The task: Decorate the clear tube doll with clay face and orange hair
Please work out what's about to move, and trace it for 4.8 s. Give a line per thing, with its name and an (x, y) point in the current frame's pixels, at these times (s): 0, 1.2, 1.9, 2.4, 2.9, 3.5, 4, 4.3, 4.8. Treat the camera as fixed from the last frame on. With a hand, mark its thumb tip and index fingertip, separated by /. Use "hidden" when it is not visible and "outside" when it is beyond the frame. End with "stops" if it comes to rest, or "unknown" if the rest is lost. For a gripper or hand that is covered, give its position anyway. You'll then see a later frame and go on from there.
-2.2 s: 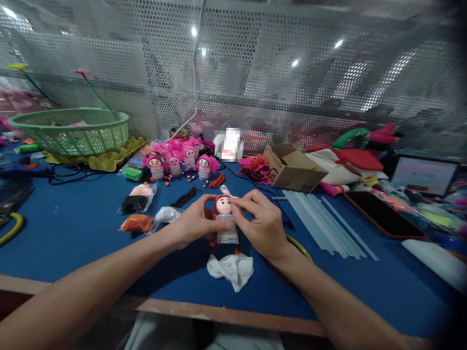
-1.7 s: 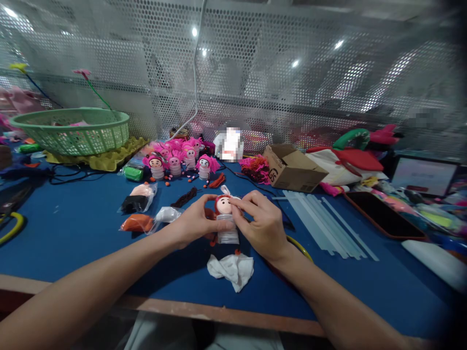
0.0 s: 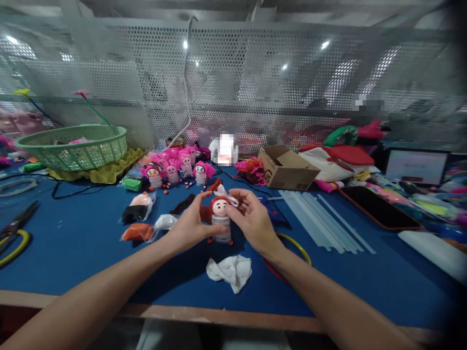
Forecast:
clear tube doll with clay face and orange hair: (220, 219) (220, 216) (209, 201) stops
left hand: (228, 229)/(214, 195) (226, 228)/(213, 192) (212, 209)/(203, 183) (214, 212)/(206, 185) (211, 209)/(204, 185) (210, 214)/(204, 185) (194, 191)/(187, 167) (192, 188)/(186, 170) (215, 217)/(214, 208)
right hand: (226, 207)/(230, 194) (229, 203)/(230, 194) (217, 201)/(220, 185) (212, 197)/(217, 185) (220, 205)/(218, 205) (199, 239)/(194, 237) (199, 240)/(195, 239) (201, 234)/(198, 237) (219, 215)/(221, 217)

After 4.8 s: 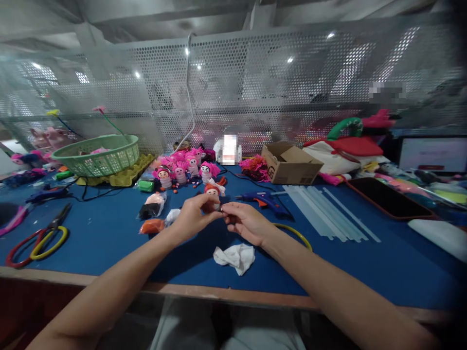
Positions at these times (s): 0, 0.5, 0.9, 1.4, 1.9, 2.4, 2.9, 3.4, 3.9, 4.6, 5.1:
small plastic bag of white clay: (173, 216) (173, 216) (173, 216) (173, 216) (173, 216) (173, 216) (173, 216) (173, 216) (173, 216) (173, 216) (184, 218)
left hand: (220, 210)/(218, 201) (216, 194)/(212, 177) (215, 193)/(211, 177) (216, 202)/(214, 197) (219, 209)/(220, 210) (220, 211)/(221, 211) (220, 210)/(221, 213) (220, 210)/(220, 211) (223, 209)/(219, 208) (196, 208)/(195, 210) (194, 210)/(193, 211)

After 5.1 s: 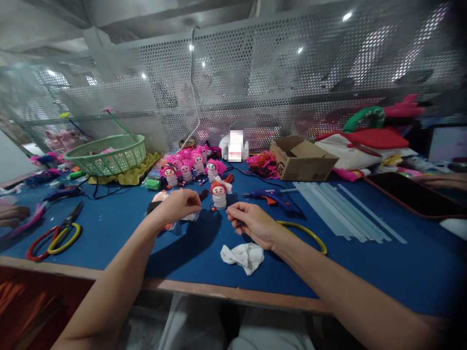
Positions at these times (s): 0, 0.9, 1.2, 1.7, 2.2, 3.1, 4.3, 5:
small plastic bag of white clay: (190, 216) (230, 217) (238, 215) (236, 216) (236, 215) (233, 221) (177, 193) (180, 193)
left hand: (200, 207)/(199, 209) (227, 213)/(224, 211) (227, 216)/(228, 213) (227, 213)/(227, 215) (225, 212)/(226, 214) (223, 221)/(224, 220) (172, 187)/(170, 184) (167, 189)/(165, 186)
right hand: (226, 208)/(230, 215) (227, 208)/(225, 209) (233, 205)/(232, 208) (235, 203)/(234, 208) (234, 203)/(234, 208) (225, 214)/(225, 217) (228, 207)/(229, 218) (226, 207)/(229, 218)

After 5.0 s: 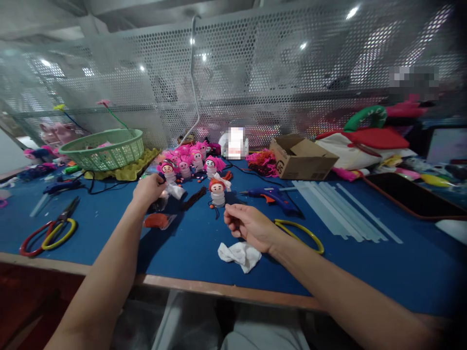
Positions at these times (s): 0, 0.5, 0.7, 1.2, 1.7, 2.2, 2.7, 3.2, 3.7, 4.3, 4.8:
left hand: (164, 185)/(162, 183) (229, 212)/(228, 210) (228, 211)/(226, 212) (227, 210)/(226, 211) (225, 208)/(226, 211) (224, 210)/(227, 211) (224, 210)/(227, 211) (223, 212)/(226, 214) (225, 207)/(222, 208) (224, 209)/(222, 209) (216, 212)/(215, 216)

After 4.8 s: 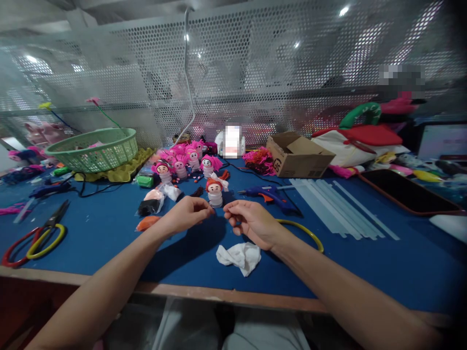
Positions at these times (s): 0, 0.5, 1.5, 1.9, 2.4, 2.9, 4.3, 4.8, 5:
clear tube doll with clay face and orange hair: (215, 193) (215, 193) (215, 193) (215, 193) (215, 193) (215, 193) (226, 201) (227, 206) (226, 205)
left hand: (214, 214)/(213, 218) (223, 216)/(228, 214) (213, 200)/(211, 205) (216, 203)/(216, 207) (219, 209)/(220, 214) (221, 211)/(222, 217) (237, 214)/(223, 184) (240, 222)/(226, 188) (240, 223)/(225, 189)
right hand: (229, 211)/(225, 210) (225, 216)/(223, 218) (223, 211)/(219, 212) (223, 209)/(221, 210) (224, 212)/(219, 211) (224, 213)/(222, 216) (240, 192)/(236, 194) (237, 198)/(229, 196) (237, 199)/(229, 197)

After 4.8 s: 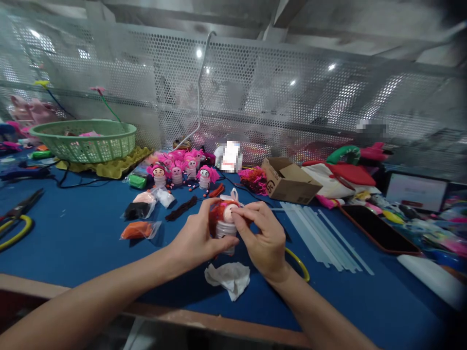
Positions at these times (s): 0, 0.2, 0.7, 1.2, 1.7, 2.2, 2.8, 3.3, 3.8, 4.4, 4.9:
clear tube doll with clay face and orange hair: (226, 223) (226, 221) (225, 220) (225, 220) (227, 221) (225, 218) (228, 207) (228, 208) (229, 207) (223, 212) (226, 212)
left hand: (238, 241)/(226, 203) (237, 242)/(225, 203) (236, 241)/(223, 203) (235, 240)/(222, 201) (236, 241)/(222, 203) (234, 237)/(221, 198) (224, 221)/(220, 191) (223, 221)/(231, 199) (224, 221)/(230, 198) (224, 206)/(218, 190) (209, 197)/(203, 181)
right hand: (237, 216)/(230, 213) (238, 216)/(231, 213) (237, 217)/(236, 216) (239, 217)/(238, 215) (237, 212)/(242, 199) (239, 209)/(242, 196) (225, 211)/(223, 203) (226, 214)/(223, 202) (226, 213)/(223, 202) (220, 217)/(222, 203) (222, 216)/(222, 204)

